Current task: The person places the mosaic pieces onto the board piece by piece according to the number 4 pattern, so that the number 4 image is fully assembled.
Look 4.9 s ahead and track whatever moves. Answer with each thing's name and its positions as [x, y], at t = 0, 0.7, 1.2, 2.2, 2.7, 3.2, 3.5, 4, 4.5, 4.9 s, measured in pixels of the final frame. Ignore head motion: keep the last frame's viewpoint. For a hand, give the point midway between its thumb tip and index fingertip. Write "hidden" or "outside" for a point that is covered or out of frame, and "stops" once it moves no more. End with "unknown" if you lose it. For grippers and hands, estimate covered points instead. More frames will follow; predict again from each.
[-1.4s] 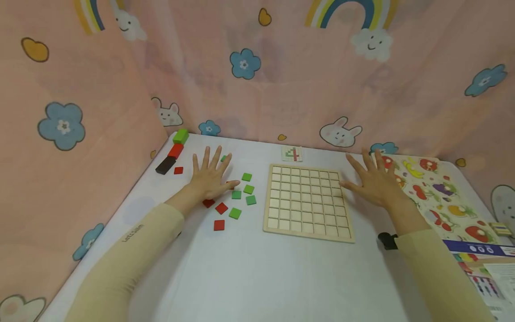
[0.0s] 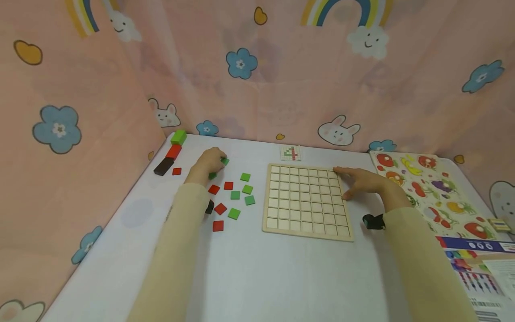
green square tile: [224, 161] [262, 154] [315, 167] [313, 172] stops
green square tile: [212, 175] [212, 175] [212, 175] [212, 175] [212, 175] [211, 174] [232, 165] [304, 166] [304, 178] [304, 179]
left hand: [225, 161] [262, 154] [315, 165] [302, 162] [219, 168] [211, 174] [232, 162] [303, 166] [306, 174] [306, 176]

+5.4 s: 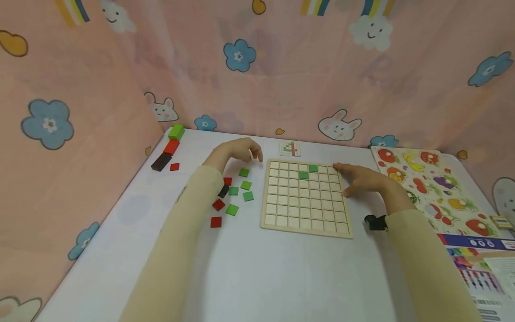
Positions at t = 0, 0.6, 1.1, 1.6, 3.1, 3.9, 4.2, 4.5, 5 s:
lime green square tile: [244, 173] [245, 173] [257, 165] [291, 178] [293, 183] stops
lime green square tile: [245, 185] [245, 185] [245, 185] [245, 185] [245, 185] [248, 182] [253, 180] [276, 178] [283, 187]
left hand: [256, 161] [245, 171] [259, 163] [291, 176] [251, 182] [250, 182] [255, 179] [275, 176] [285, 186]

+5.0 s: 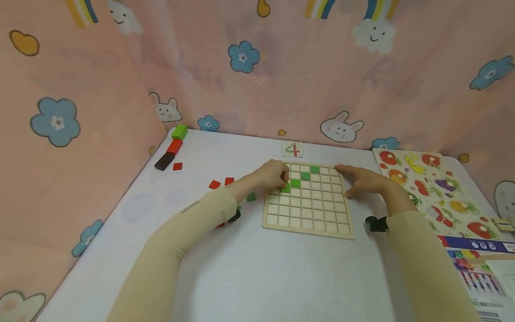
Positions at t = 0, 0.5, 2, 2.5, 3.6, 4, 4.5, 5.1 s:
green square tile: [251, 197] [251, 197] [275, 185] [284, 200] stops
lime green square tile: [235, 209] [235, 209] [235, 209] [235, 209] [235, 209] [248, 206] [288, 192] [297, 201]
left hand: [287, 186] [280, 182] [276, 183] [286, 198] [238, 209] [248, 205] [287, 191] [298, 199]

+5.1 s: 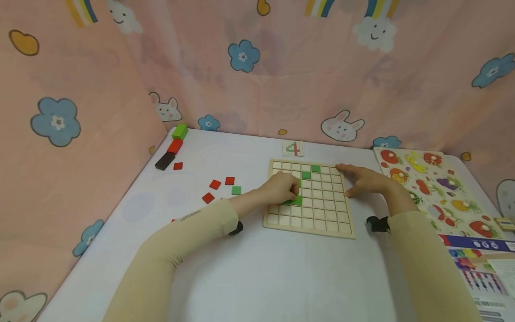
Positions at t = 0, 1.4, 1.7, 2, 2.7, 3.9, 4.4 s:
green square tile: [237, 190] [240, 189] [252, 185] [295, 195] [308, 201] stops
left hand: [298, 199] [240, 190] [255, 182] [297, 192] [312, 197] [190, 159] [192, 166]

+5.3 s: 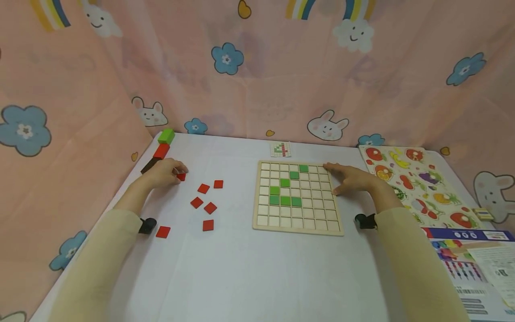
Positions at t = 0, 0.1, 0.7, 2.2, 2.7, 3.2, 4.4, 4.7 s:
red square tile: [181, 176] [184, 175] [253, 158] [305, 176] stops
red square tile: [218, 184] [218, 184] [218, 184] [218, 184] [218, 184] [220, 184] [307, 185] [306, 184]
left hand: [185, 175] [186, 176] [255, 156] [282, 167] [222, 178] [222, 185] [307, 181] [307, 181]

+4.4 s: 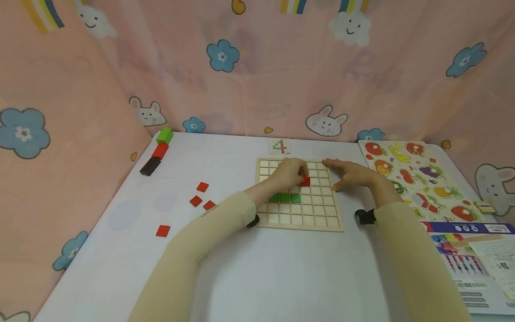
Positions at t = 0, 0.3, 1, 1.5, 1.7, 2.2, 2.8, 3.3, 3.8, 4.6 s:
red square tile: [203, 187] [203, 187] [203, 187] [203, 187] [203, 187] [203, 187] [213, 183] [216, 184] [222, 174] [304, 186]
left hand: [306, 178] [306, 177] [306, 178] [283, 167] [252, 165] [203, 184] [211, 182] [219, 185] [225, 177] [305, 181]

